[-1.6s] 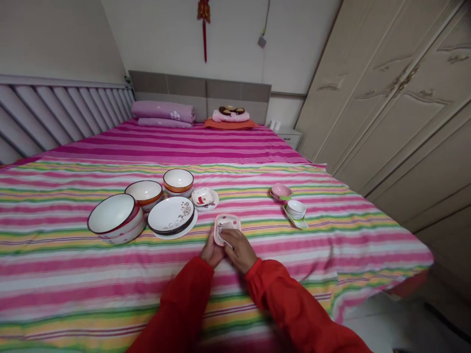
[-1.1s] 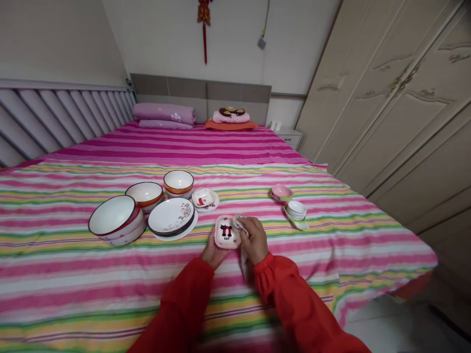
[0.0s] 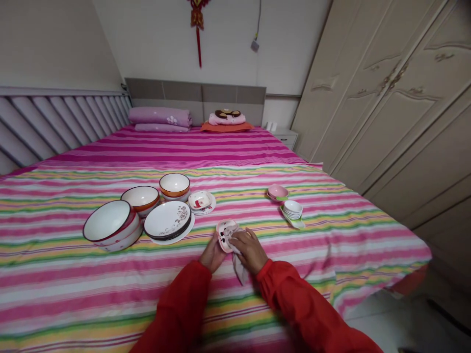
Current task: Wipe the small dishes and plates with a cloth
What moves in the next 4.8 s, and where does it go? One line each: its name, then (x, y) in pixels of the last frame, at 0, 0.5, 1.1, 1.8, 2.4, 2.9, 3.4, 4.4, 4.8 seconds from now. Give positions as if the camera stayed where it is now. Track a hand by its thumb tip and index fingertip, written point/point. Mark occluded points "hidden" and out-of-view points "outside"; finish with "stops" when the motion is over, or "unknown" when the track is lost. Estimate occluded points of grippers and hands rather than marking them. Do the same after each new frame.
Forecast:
pink square dish with cartoon print: (228, 236) (226, 237) (225, 236) (223, 238) (223, 237) (217, 239) (222, 239) stops
pale wiping cloth: (238, 255) (233, 252) (236, 254) (234, 253) (226, 243) (216, 233) (234, 258) (222, 252) (229, 261)
left hand: (217, 229)/(230, 223) (213, 228)/(230, 226) (214, 230)/(229, 225) (214, 228)/(228, 223) (212, 229)/(229, 231) (213, 230)/(226, 226) (208, 232)/(227, 225) (217, 231)/(230, 233) (214, 227)/(229, 223)
right hand: (235, 251)/(226, 243) (229, 253)/(219, 245) (234, 253)/(222, 244) (226, 253)/(222, 233) (220, 252)/(210, 240) (221, 240)/(211, 228) (237, 241)/(232, 239) (228, 259)/(222, 260) (232, 251)/(230, 252)

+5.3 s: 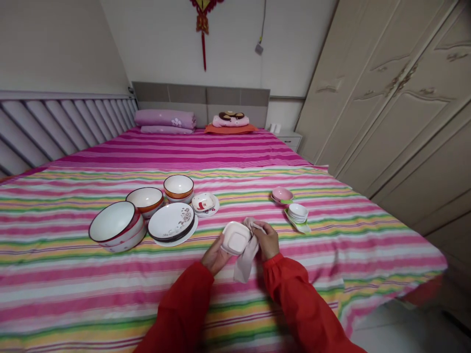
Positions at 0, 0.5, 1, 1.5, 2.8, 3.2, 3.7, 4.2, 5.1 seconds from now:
pink square dish with cartoon print: (235, 238) (232, 236) (232, 242) (227, 233) (232, 238) (229, 240) (229, 241) (230, 240) (227, 236)
pale wiping cloth: (247, 255) (226, 231) (240, 254) (238, 247) (240, 248) (234, 244) (235, 239) (237, 259) (233, 246)
left hand: (224, 234)/(231, 225) (221, 236)/(231, 232) (223, 234)/(230, 225) (213, 232)/(220, 223) (222, 233)/(228, 223) (222, 233)/(227, 224) (224, 234)/(229, 224) (226, 235)/(230, 224) (218, 230)/(231, 226)
right hand: (250, 227)/(253, 224) (218, 249)/(215, 249) (235, 223)/(232, 224) (238, 251)/(238, 234) (242, 239)/(233, 226) (238, 242)/(228, 231) (235, 250)/(224, 238) (238, 232)/(227, 225) (234, 244)/(230, 232)

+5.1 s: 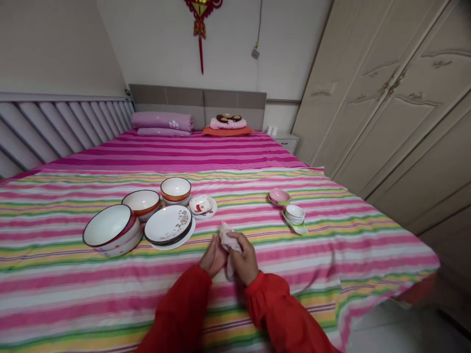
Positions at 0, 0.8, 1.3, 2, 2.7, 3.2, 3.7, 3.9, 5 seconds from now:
pale wiping cloth: (231, 249) (227, 253) (231, 249) (223, 260) (233, 265) (238, 255) (235, 266) (236, 265) (230, 266)
left hand: (216, 233)/(229, 229) (219, 233)/(227, 233) (220, 233)/(230, 231) (217, 234)/(226, 234) (224, 245)/(228, 232) (223, 237)/(233, 234) (214, 235)/(229, 228) (211, 234)/(228, 227) (216, 235)/(231, 235)
right hand: (233, 247)/(229, 235) (222, 240)/(218, 236) (231, 244)/(221, 238) (223, 241)/(212, 230) (238, 239)/(237, 237) (236, 234)/(231, 224) (239, 243)/(238, 240) (241, 241)/(240, 234) (228, 254)/(224, 256)

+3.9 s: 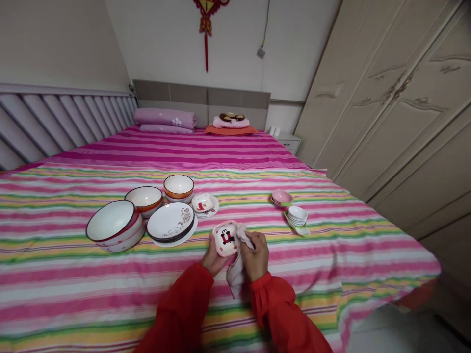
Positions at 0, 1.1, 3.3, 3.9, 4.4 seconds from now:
pink square dish with cartoon print: (226, 238) (229, 238) hidden (264, 188) (264, 188)
pale wiping cloth: (238, 264) (231, 265) hidden hidden (218, 215)
right hand: (244, 241)/(243, 234) (230, 253)/(226, 255) unknown

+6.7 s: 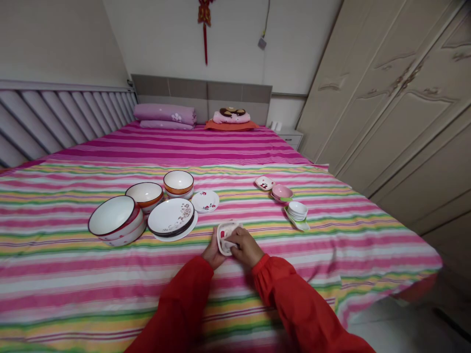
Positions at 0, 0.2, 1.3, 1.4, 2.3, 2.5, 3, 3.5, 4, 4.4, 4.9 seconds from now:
white square dish with red print: (229, 238) (227, 237) (228, 237) (229, 239) (231, 242) (228, 238) (235, 247) (230, 238) (229, 237) (231, 239) (230, 235)
pale wiping cloth: (233, 240) (235, 234) (234, 238) (237, 239) (238, 237) (240, 243) (235, 236) (245, 243) (231, 232) (231, 247) (230, 239)
left hand: (219, 226)/(235, 224) (217, 225)/(233, 222) (229, 237)/(235, 227) (230, 240)/(235, 226) (234, 245)/(238, 227) (233, 243)/(236, 224) (226, 234)/(238, 233) (227, 234)/(234, 223) (215, 227)/(233, 224) stops
right hand: (233, 246)/(225, 246) (239, 240)/(232, 234) (236, 226)/(231, 224) (238, 226)/(236, 226) (238, 230)/(233, 223) (241, 234)/(241, 228) (240, 236)/(228, 230) (246, 240)/(245, 233) (235, 239)/(230, 226) (231, 246)/(226, 248) (225, 255)/(224, 244)

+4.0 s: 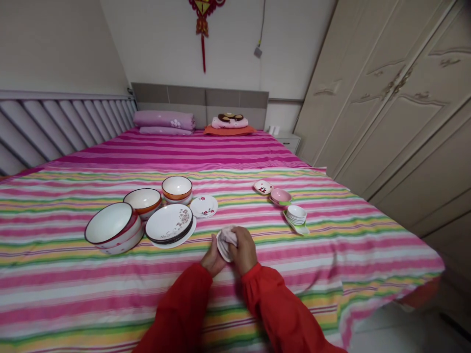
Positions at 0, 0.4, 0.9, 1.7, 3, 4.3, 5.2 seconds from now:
pale wiping cloth: (230, 237) (230, 253) (229, 245) (250, 250) (246, 242) (244, 241) (243, 234)
left hand: (213, 233)/(232, 229) (215, 234)/(235, 233) (215, 231)/(234, 230) (226, 238)/(232, 228) (223, 236)/(223, 225) (222, 234)/(229, 226) (222, 234)/(229, 226)
right hand: (233, 244)/(229, 231) (229, 252)/(225, 255) (224, 262)/(222, 250) (245, 226)/(246, 225) (246, 231)/(244, 230) (246, 248)/(237, 234) (247, 240)/(238, 225)

